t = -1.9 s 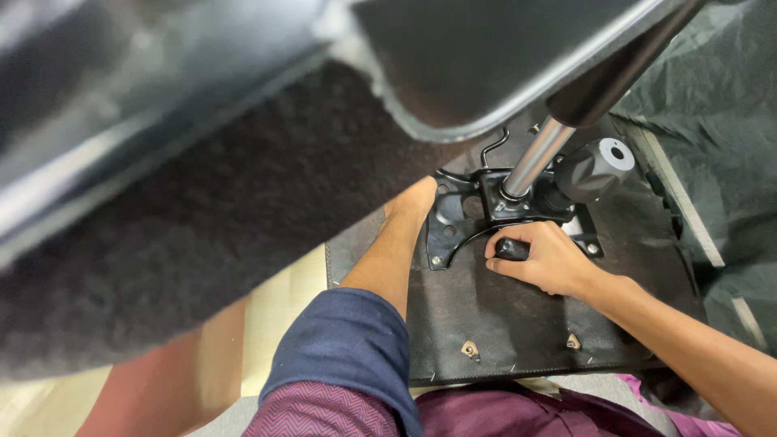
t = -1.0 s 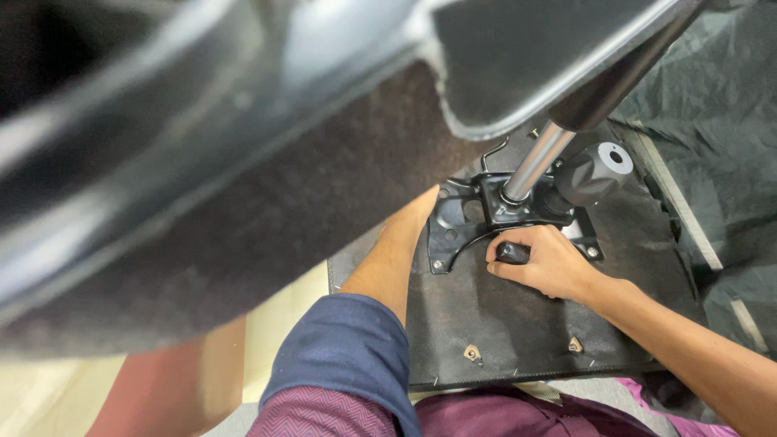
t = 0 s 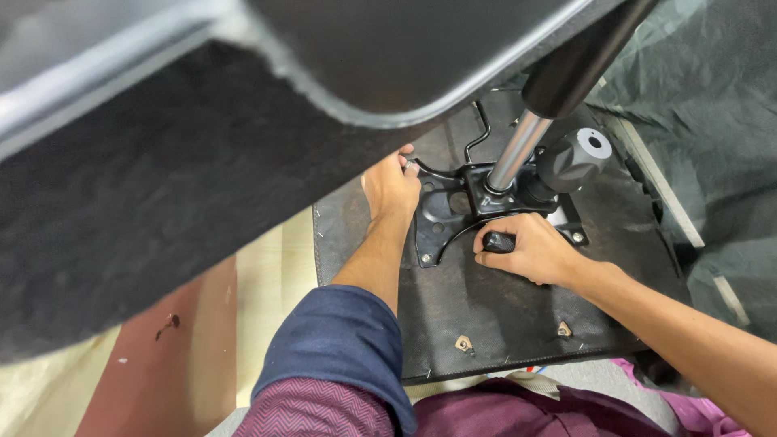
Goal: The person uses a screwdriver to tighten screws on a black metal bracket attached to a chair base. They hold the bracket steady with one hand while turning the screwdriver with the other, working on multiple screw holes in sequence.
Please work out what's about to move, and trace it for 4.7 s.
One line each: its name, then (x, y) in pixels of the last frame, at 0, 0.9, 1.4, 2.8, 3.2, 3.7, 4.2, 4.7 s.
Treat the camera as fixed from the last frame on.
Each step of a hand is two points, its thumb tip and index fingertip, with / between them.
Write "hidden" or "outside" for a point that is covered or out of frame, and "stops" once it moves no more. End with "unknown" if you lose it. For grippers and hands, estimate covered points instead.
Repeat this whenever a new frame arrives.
black-handled screwdriver: (498, 243) (494, 245) (483, 156) (456, 131) (452, 131) (451, 131) (444, 132) (450, 129)
left hand: (414, 170)/(409, 153) (407, 172)/(414, 152) (415, 179)/(415, 150) (411, 189)/(408, 146) stops
right hand: (481, 261)/(483, 257) (466, 267)/(463, 259) (479, 126)/(477, 95) (461, 127)/(478, 89) (458, 125)/(473, 92) (458, 122)/(476, 92) (446, 130)/(480, 93) (460, 119)/(476, 91)

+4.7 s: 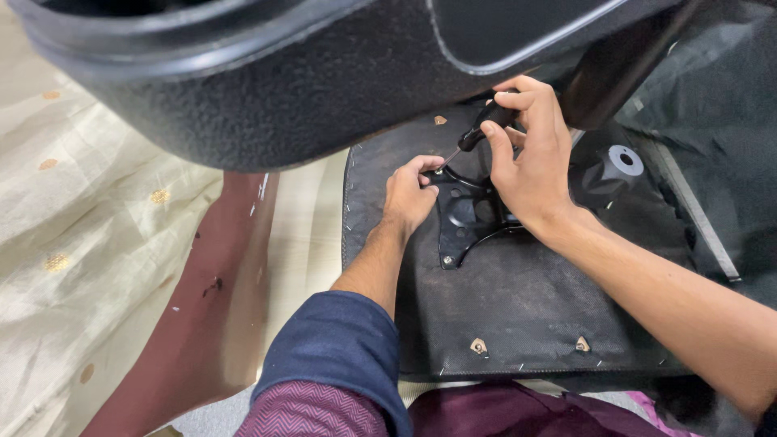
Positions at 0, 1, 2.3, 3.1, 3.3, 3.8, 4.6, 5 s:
right hand: (486, 125)/(502, 99) (495, 123)/(488, 94) (493, 115)/(492, 90) (503, 109)/(496, 94) (503, 111)/(501, 100) (494, 107)/(491, 102) (484, 121)/(491, 95) (471, 119)/(484, 94)

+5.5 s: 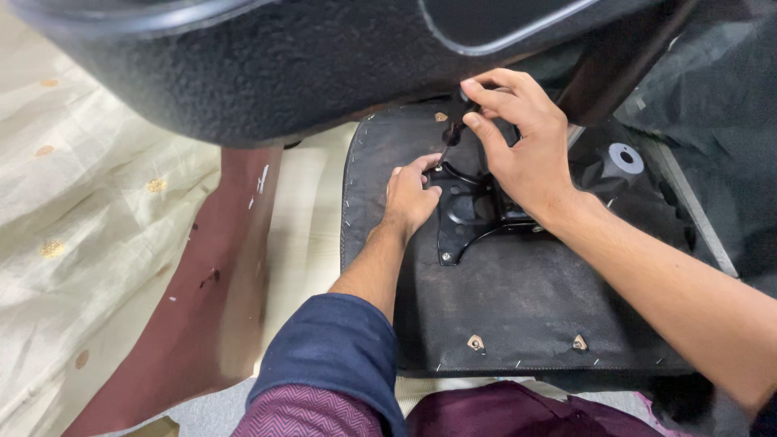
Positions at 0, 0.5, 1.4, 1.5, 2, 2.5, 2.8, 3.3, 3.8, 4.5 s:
left hand: (434, 193)/(436, 156) (434, 195)/(440, 156) (430, 194)/(439, 159) (430, 194)/(439, 159) (429, 194)/(438, 160) (430, 195)/(438, 159) (430, 194)/(437, 160) (443, 200)/(437, 159) stops
right hand: (469, 117)/(466, 86) (469, 102)/(476, 88) (474, 108)/(486, 99) (473, 111)/(487, 102) (475, 109)/(493, 84) (483, 107)/(487, 89) (474, 115)/(483, 88) (485, 109)/(490, 85) (481, 108)/(487, 89) (482, 115)/(480, 82)

